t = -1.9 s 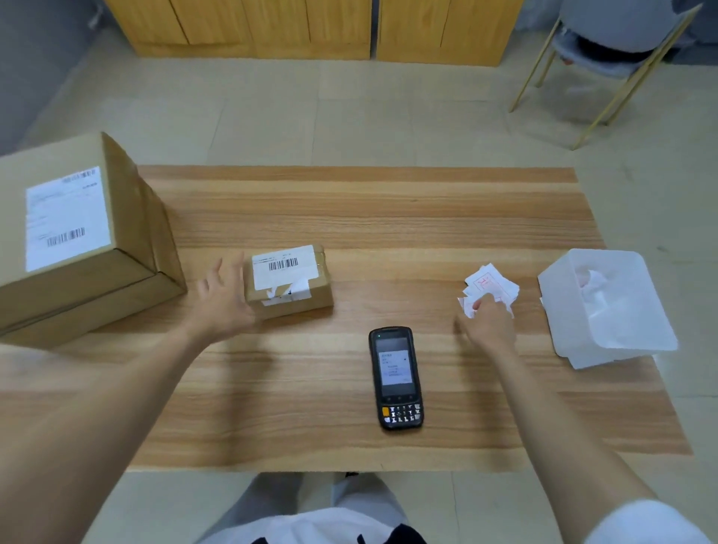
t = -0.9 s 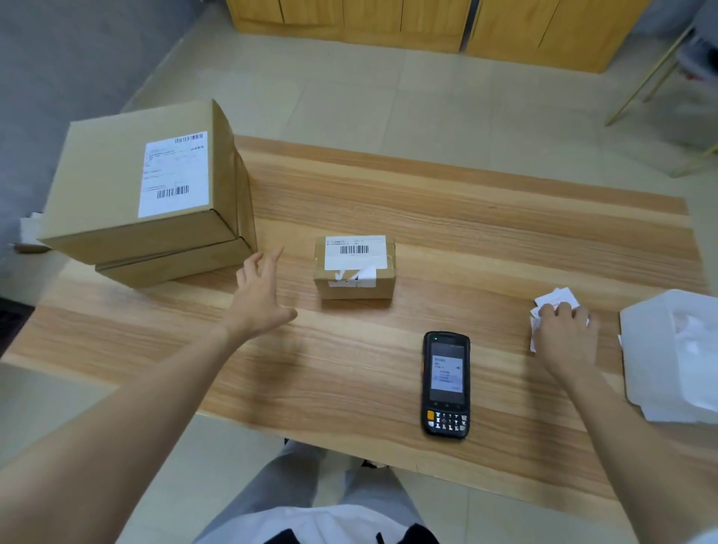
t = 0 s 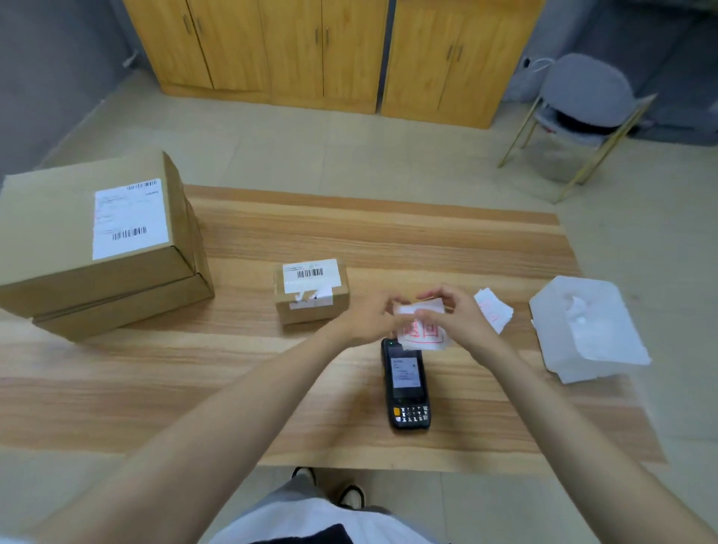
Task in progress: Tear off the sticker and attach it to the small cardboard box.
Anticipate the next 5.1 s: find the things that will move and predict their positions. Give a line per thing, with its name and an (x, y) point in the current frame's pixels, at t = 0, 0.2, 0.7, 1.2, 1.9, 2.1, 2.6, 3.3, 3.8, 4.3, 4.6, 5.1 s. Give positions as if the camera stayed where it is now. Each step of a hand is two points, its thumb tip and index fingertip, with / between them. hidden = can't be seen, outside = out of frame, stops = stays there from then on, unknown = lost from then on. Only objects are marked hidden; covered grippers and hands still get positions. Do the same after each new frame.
white sticker with red characters: (422, 326) (413, 343) (378, 329) (349, 331) (396, 325) (410, 324) (443, 320) (421, 293) (407, 313) (408, 314) (413, 312) (414, 280)
left hand: (412, 316)/(408, 305) (398, 323)/(402, 326) (354, 310)/(369, 314) (354, 293)/(351, 290) (390, 293)/(388, 291) (409, 291)/(408, 289) (427, 288)/(433, 281) (420, 297)/(413, 285) (411, 299)/(408, 286) (423, 294)/(418, 285) (415, 289)/(417, 287) (397, 265)/(405, 261)
right hand: (416, 314)/(417, 300) (426, 333)/(436, 313) (366, 320)/(383, 305) (356, 307)/(357, 312) (392, 291)/(389, 296) (412, 296)/(408, 290) (441, 304)/(442, 284) (421, 309)/(423, 284) (410, 308)/(414, 292) (423, 298)/(429, 290) (425, 298)/(433, 292) (539, 299)/(533, 293)

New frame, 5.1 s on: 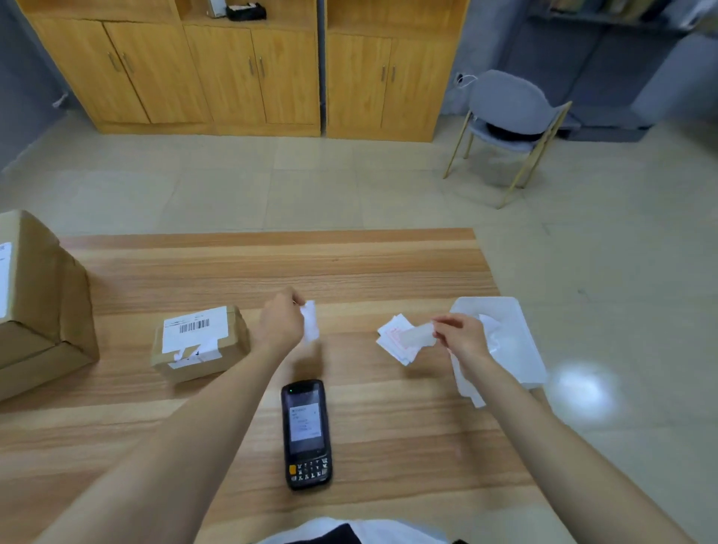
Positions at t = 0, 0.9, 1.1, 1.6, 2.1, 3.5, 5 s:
white sticker with red characters: (310, 321) (343, 349) (289, 361) (241, 355) (219, 343) (216, 345) (222, 337)
left hand: (286, 308)/(300, 301) (332, 315)/(330, 335) (297, 317)/(289, 340) (232, 374)/(225, 329) (198, 350)/(192, 331) (194, 340)/(197, 333) (212, 355)/(171, 306)
right hand: (436, 327)/(431, 321) (342, 348)/(348, 321) (283, 365)/(294, 334) (255, 348)/(252, 348) (245, 346)/(242, 332) (230, 334)/(225, 326) (234, 341)/(240, 311)

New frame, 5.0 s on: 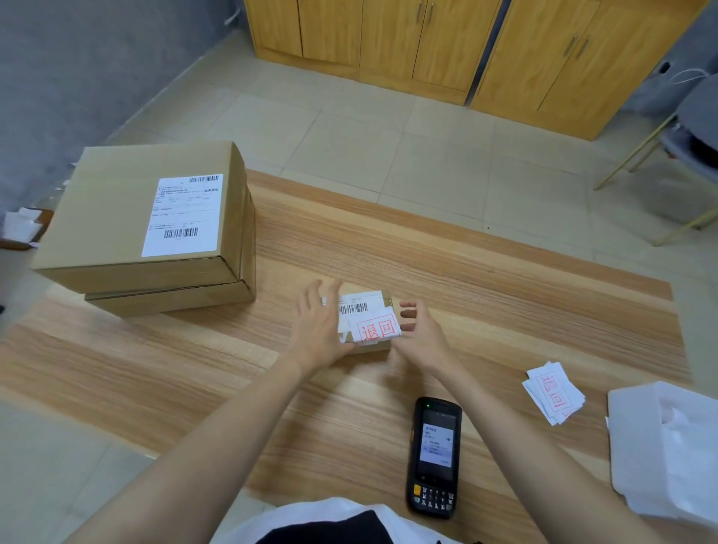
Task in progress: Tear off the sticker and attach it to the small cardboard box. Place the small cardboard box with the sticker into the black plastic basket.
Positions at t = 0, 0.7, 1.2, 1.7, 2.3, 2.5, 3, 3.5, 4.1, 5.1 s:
small cardboard box: (361, 320) (310, 337) (138, 444) outside outside outside outside outside outside outside
white sticker with red characters: (376, 328) (330, 350) (172, 441) outside outside outside outside outside outside outside
left hand: (363, 342)/(337, 279) (303, 345)/(260, 321) (122, 464)/(63, 466) outside outside outside outside outside outside outside
right hand: (387, 336)/(397, 305) (340, 345)/(350, 313) (178, 429)/(180, 384) outside outside outside outside outside outside outside

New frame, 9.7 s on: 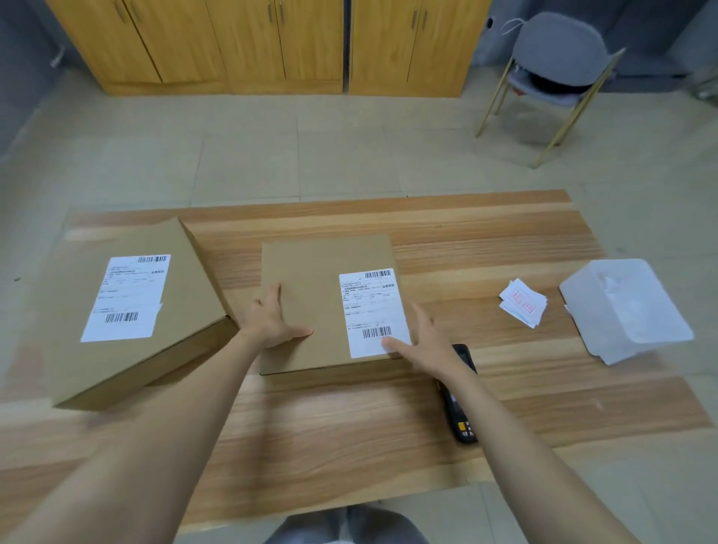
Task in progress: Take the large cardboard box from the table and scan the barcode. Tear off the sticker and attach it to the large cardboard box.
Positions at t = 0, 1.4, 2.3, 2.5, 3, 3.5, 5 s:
black handheld barcode scanner: (460, 393) (457, 386) (408, 499) (405, 505) (441, 450) (457, 390) (464, 385)
white sticker with red characters: hidden hidden hidden hidden hidden (532, 309) (529, 289)
left hand: (313, 327)/(272, 280) (334, 384)/(266, 308) (333, 412)/(264, 338) (334, 411)/(263, 336) (332, 393)/(266, 316) (327, 363)/(267, 300) (432, 291)/(408, 251)
right hand: (383, 340)/(408, 297) (435, 403)/(436, 372) outside/(399, 473) outside/(395, 481) (417, 484)/(439, 438) (439, 421)/(458, 384) (514, 302)/(530, 284)

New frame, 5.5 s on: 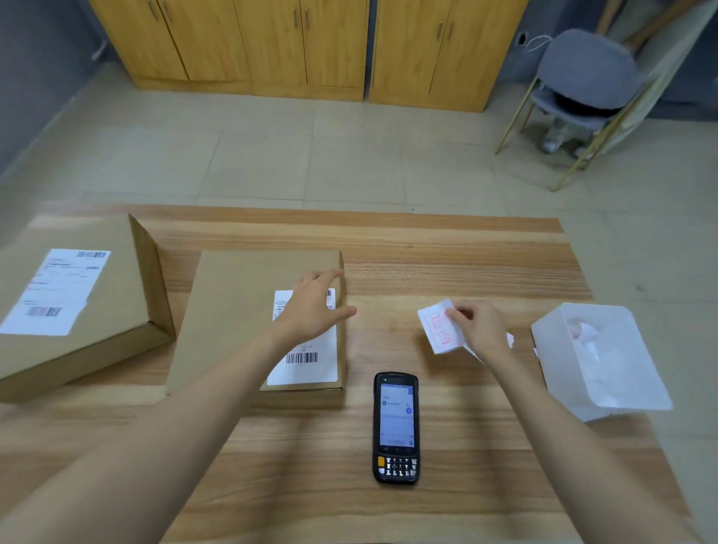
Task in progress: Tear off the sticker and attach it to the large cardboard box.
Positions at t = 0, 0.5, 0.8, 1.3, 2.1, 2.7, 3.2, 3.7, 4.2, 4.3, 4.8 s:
white sticker with red characters: (441, 326) (371, 330) (348, 328) (398, 344) (489, 354) (533, 339) (438, 319) (252, 306) (221, 310) (223, 307) (247, 272)
white sticker with red characters: hidden hidden hidden hidden (455, 348) (464, 371) stops
left hand: (355, 306)/(342, 267) (350, 338)/(361, 279) (368, 336)/(375, 296) (389, 340)/(382, 337) (462, 319)/(453, 333) (454, 319)/(452, 309) (429, 304)/(430, 308) (261, 276)/(270, 285) (245, 284)/(258, 283) (253, 288)/(255, 275) (274, 280)/(283, 268)
right hand: (450, 309)/(448, 314) (397, 318)/(402, 317) (371, 304)/(374, 300) (419, 313)/(418, 311) (488, 330)/(486, 336) (533, 343)/(525, 332) (437, 321)/(438, 301) (307, 281)/(303, 284) (270, 291)/(267, 288) (272, 294)/(269, 289) (269, 275)/(264, 278)

